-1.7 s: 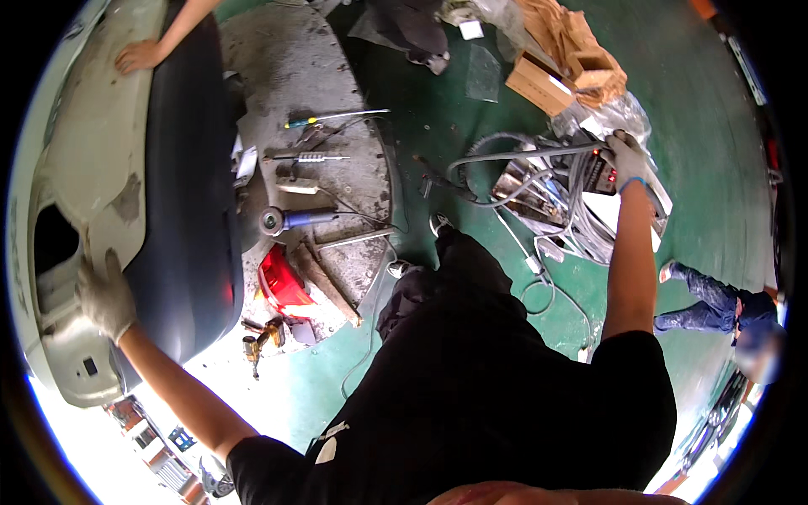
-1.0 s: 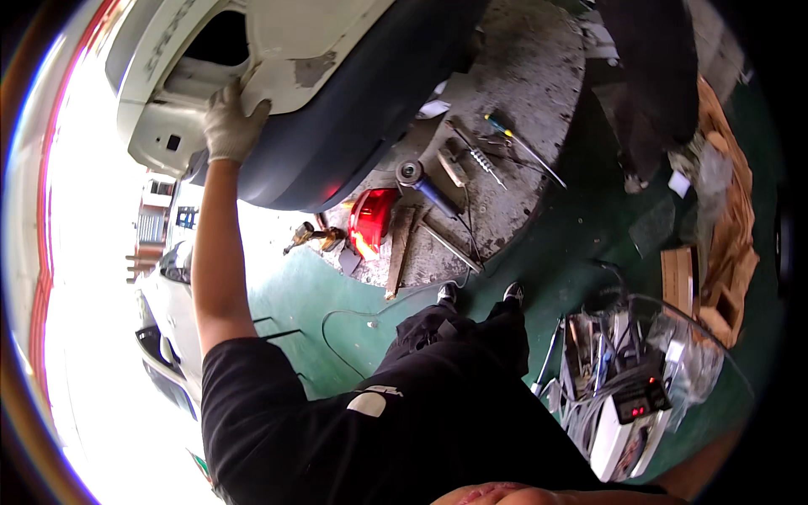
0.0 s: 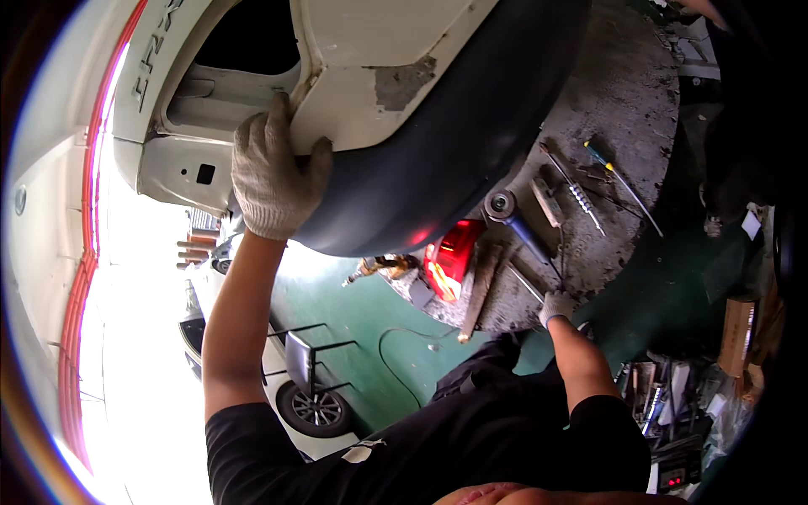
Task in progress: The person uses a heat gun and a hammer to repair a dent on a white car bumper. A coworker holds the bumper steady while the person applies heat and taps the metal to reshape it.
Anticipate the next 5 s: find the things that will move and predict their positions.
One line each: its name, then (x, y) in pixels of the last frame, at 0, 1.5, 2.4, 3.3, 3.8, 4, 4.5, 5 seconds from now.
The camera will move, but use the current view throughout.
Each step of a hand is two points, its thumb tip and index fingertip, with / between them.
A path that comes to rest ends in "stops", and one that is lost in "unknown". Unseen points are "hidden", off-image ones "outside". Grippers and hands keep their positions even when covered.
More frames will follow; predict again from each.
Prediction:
metal body hammer: (530, 287) (383, 164) (384, 158) (394, 142) (375, 92) (368, 64) (363, 60) (410, 61)
left hand: (314, 140)/(278, 92) (348, 132)/(304, 88) (350, 134)/(305, 89) (342, 131)/(297, 85) (336, 126)/(296, 90) (337, 124)/(296, 90) (342, 125)/(301, 88) (345, 121)/(304, 92)
right hand: (545, 306)/(549, 294) (389, 179)/(383, 196) (390, 179)/(388, 198) (394, 176)/(399, 198) (436, 136)/(480, 144) (442, 117)/(490, 127) (446, 112)/(495, 130) (461, 114)/(468, 151)

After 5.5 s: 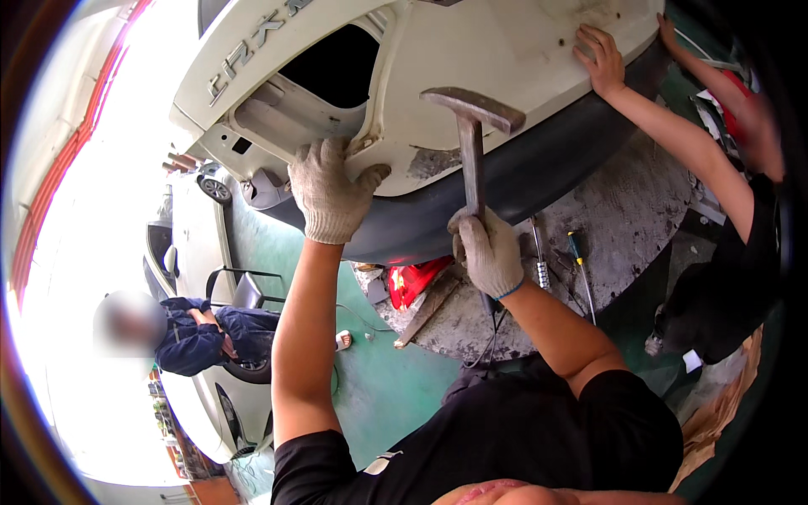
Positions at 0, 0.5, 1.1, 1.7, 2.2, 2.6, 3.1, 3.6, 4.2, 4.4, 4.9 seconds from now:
metal body hammer: (472, 170) (443, 178) (464, 169) (497, 236) (442, 153) (446, 154) (548, 245) (537, 294) (527, 328) (521, 318) (521, 323)
left hand: (382, 171)/(347, 145) (382, 172)/(349, 144) (378, 161)/(341, 136) (373, 105)/(362, 100) (385, 138)/(369, 100) (394, 137)/(377, 114) (411, 160)/(372, 115) (428, 239)/(397, 201) (325, 178)/(299, 165) (326, 181)/(300, 166) (312, 182)/(292, 172)
right hand: (454, 216)/(452, 234) (450, 221)/(449, 240) (462, 212)/(459, 238) (491, 275)/(486, 293) (440, 207)/(442, 229) (447, 197)/(447, 222) (526, 280)/(530, 288) (571, 386)/(575, 384) (536, 349)/(544, 343) (520, 338)/(531, 334) (507, 331)/(519, 325)

